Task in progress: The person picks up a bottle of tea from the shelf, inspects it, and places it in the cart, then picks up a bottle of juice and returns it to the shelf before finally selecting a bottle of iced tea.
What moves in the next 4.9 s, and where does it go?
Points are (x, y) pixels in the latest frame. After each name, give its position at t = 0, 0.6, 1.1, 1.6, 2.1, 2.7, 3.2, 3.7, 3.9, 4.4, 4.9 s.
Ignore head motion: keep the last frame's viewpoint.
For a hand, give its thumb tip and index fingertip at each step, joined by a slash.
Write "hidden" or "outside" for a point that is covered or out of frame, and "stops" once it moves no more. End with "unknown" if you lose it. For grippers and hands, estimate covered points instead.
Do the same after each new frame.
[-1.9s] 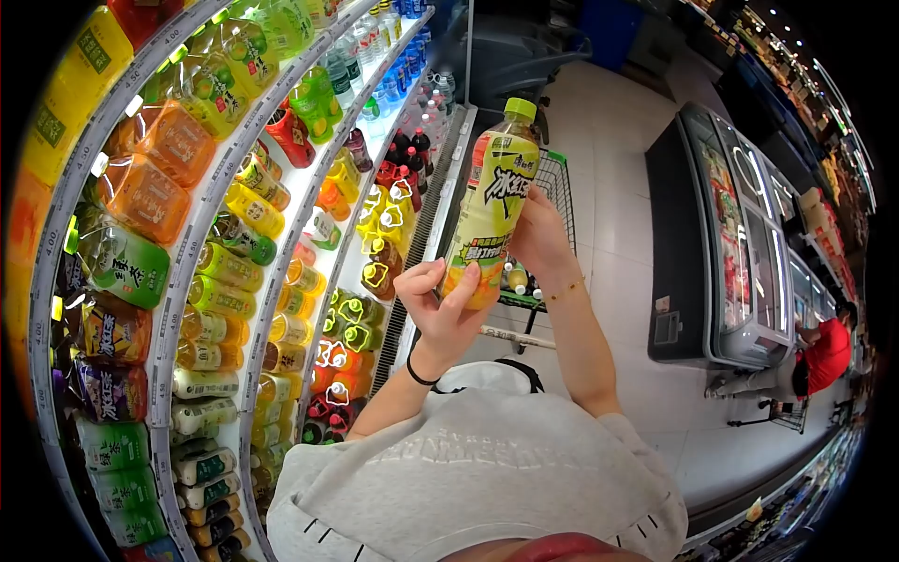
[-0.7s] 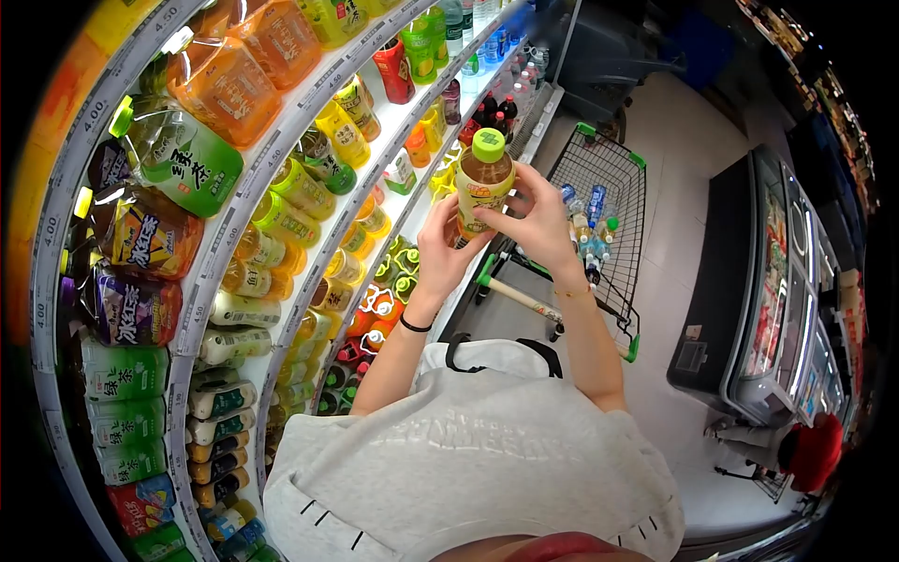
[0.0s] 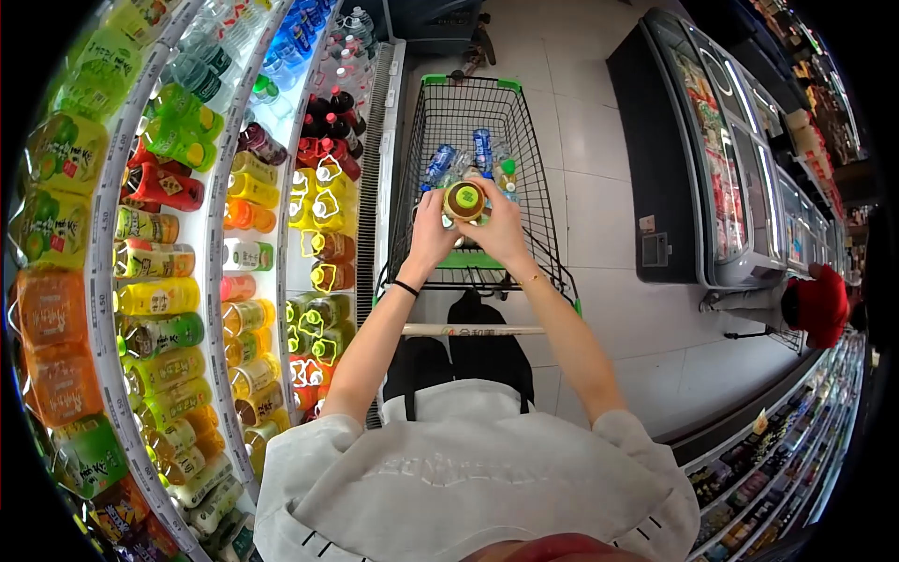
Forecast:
iced tea bottle with yellow label and green cap: (465, 202) (468, 136) (462, 127) (460, 130) (461, 135) (460, 137) (463, 132) (462, 127) (461, 130) (464, 125) (378, 121)
left hand: (460, 223)/(452, 192) (466, 141)/(463, 127) (461, 130)/(458, 121) (461, 136)/(454, 124) (458, 147)/(447, 131) (439, 167)/(440, 162) (451, 169)/(450, 160) (463, 142)/(455, 121) (458, 141)/(451, 123) (456, 135)/(455, 117) (384, 143)/(350, 112)
right hand: (457, 219)/(468, 182) (467, 140)/(470, 119) (463, 128)/(467, 111) (460, 133)/(464, 114) (456, 139)/(465, 115) (458, 145)/(460, 127) (466, 137)/(466, 129) (459, 128)/(463, 117) (460, 136)/(466, 116) (464, 132)/(468, 111) (371, 129)/(368, 91)

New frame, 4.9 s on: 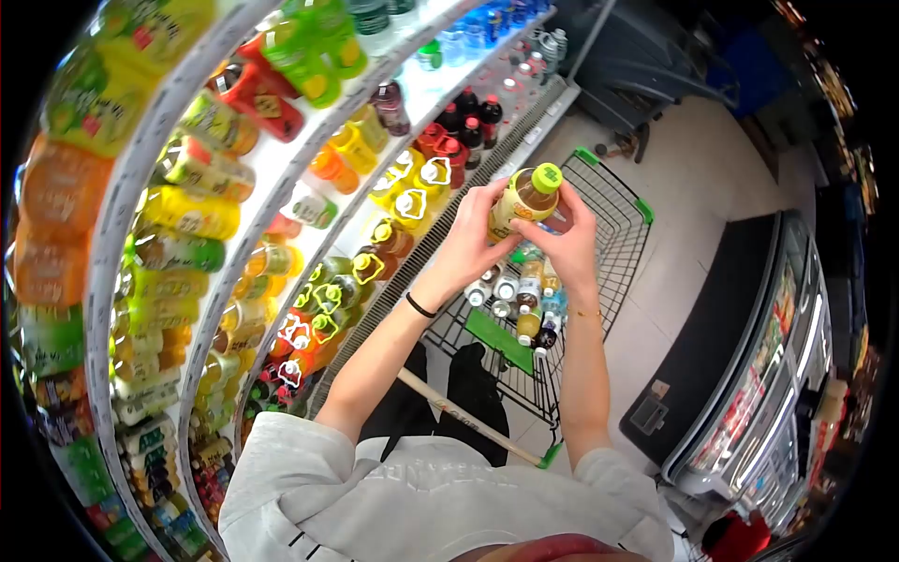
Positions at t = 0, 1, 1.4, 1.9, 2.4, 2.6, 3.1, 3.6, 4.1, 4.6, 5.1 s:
iced tea bottle with yellow label and green cap: (524, 202) (249, 143) (242, 135) (235, 127) (233, 138) stops
left hand: (516, 237)/(507, 180) (235, 194)/(212, 172) (242, 193)/(214, 169) (250, 177)/(209, 155) (349, 304)/(349, 293) (398, 348)/(399, 342) (431, 378)/(414, 375) (431, 375)/(421, 375) (433, 373)/(420, 371) (435, 370)/(423, 368) (438, 363)/(428, 360)
right hand: (516, 222)/(540, 172) (218, 187)/(227, 126) (218, 167)/(217, 115) (210, 152)/(214, 103) (370, 257)/(375, 253) (467, 342)/(471, 343) (508, 417)/(508, 427) (510, 419)/(506, 431) (512, 418)/(508, 428) (514, 415)/(511, 427) (519, 409)/(516, 420)

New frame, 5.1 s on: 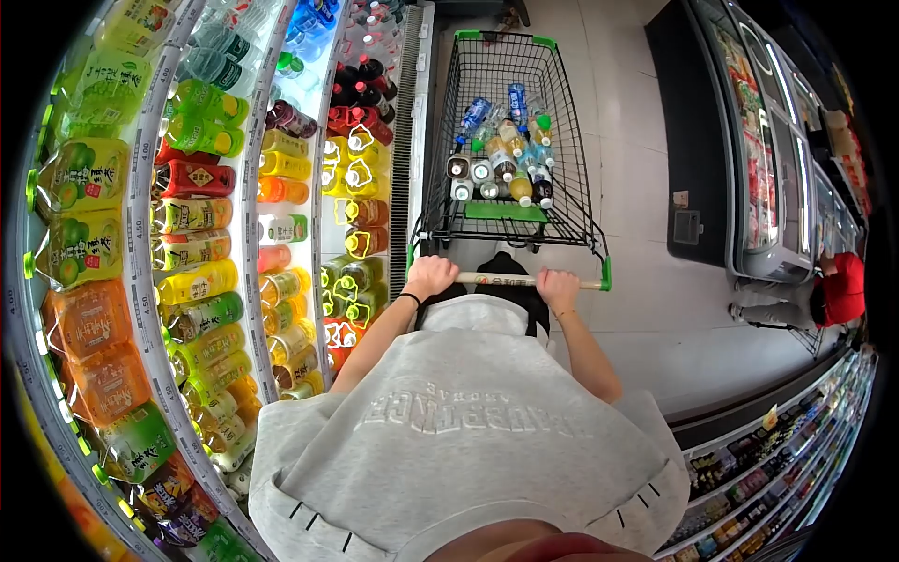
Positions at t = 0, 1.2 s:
wire shopping cart with green trim: (503, 143) (515, 128)
left hand: (452, 272)/(444, 276) (456, 247)/(443, 255)
right hand: (544, 267)/(549, 280) (570, 251)/(575, 260)

